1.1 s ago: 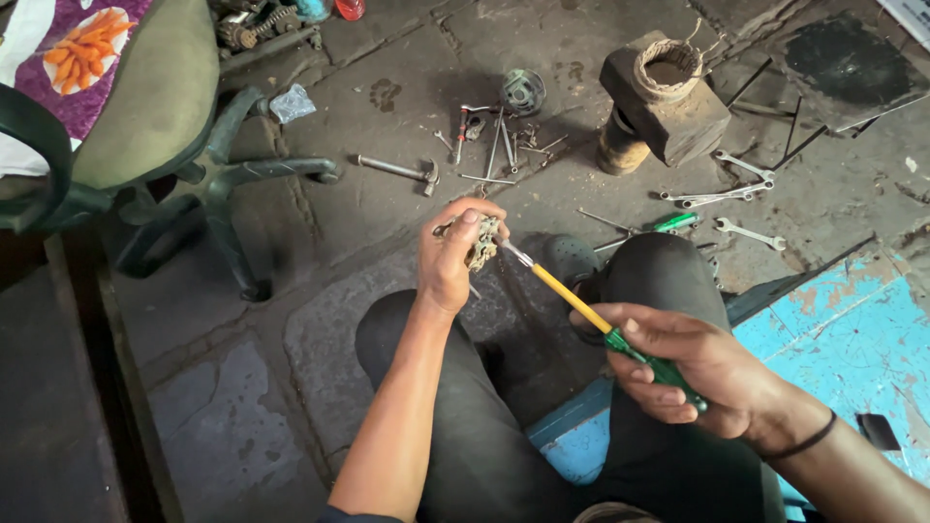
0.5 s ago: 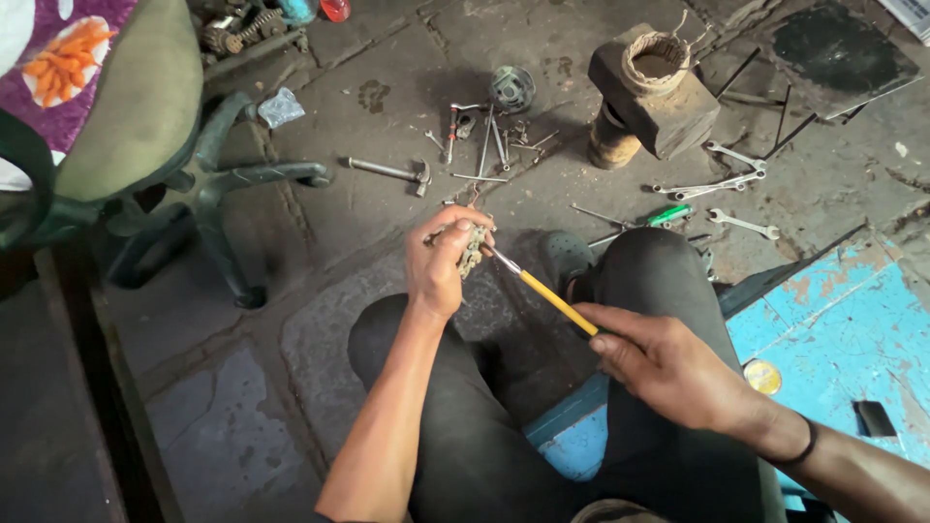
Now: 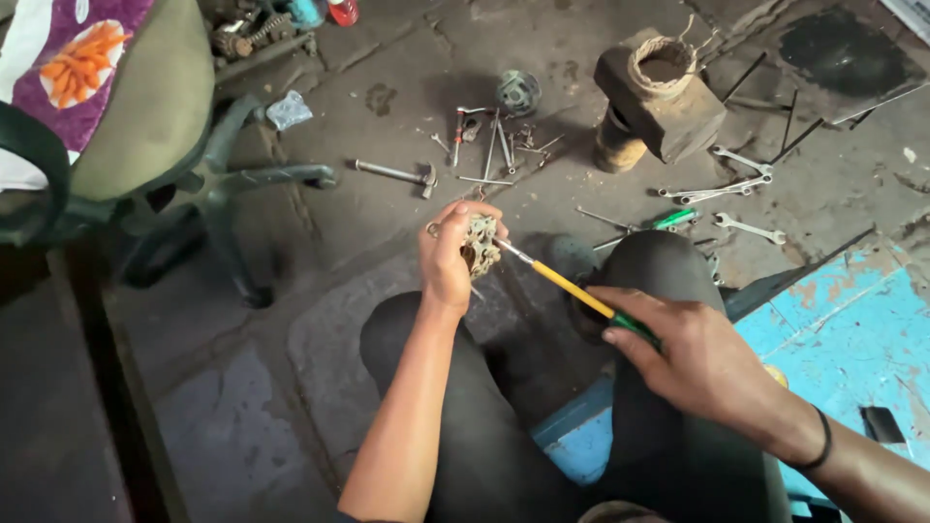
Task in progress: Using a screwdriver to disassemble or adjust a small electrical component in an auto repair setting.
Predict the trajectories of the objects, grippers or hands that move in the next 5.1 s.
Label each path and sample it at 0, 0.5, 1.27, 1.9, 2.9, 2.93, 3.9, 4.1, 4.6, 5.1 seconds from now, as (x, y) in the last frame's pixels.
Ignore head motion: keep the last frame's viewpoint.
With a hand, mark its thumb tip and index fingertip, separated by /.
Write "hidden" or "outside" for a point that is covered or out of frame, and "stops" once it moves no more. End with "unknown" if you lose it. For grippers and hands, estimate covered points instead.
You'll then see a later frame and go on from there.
screwdriver with yellow shaft and green handle: (602, 308) (601, 324) (598, 321) (600, 330) (592, 307) (592, 307) (601, 323) (600, 328) (592, 324) (586, 310)
left hand: (464, 212)/(496, 218) (461, 208)/(494, 214) (466, 207)/(496, 213) (481, 221)/(503, 222) (476, 220)/(498, 219) (475, 219)/(498, 218) (466, 218)/(492, 214) (472, 221)/(497, 217) (464, 213)/(488, 211) (465, 214)/(487, 213)
right hand: (612, 339)/(596, 288) (606, 342)/(591, 308) (600, 341)/(592, 300) (614, 343)/(585, 319) (613, 338)/(583, 307) (614, 339)/(582, 309) (623, 331)/(582, 331) (621, 329)/(576, 329) (603, 337)/(570, 320) (605, 339)/(586, 297)

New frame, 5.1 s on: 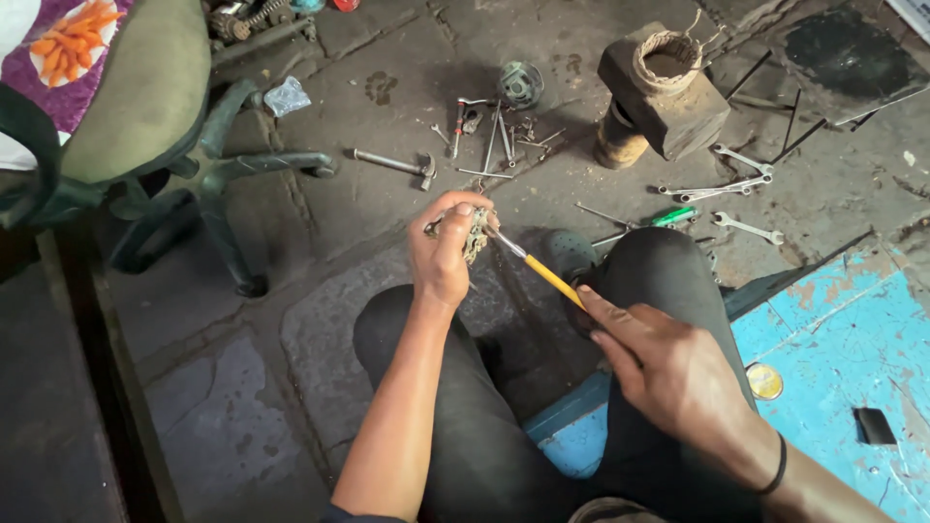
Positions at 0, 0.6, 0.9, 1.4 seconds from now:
screwdriver with yellow shaft and green handle: (584, 304) (593, 322) stops
right hand: (603, 333)/(585, 291) (600, 338)/(574, 322) (593, 346)/(584, 295) (595, 359)/(570, 308)

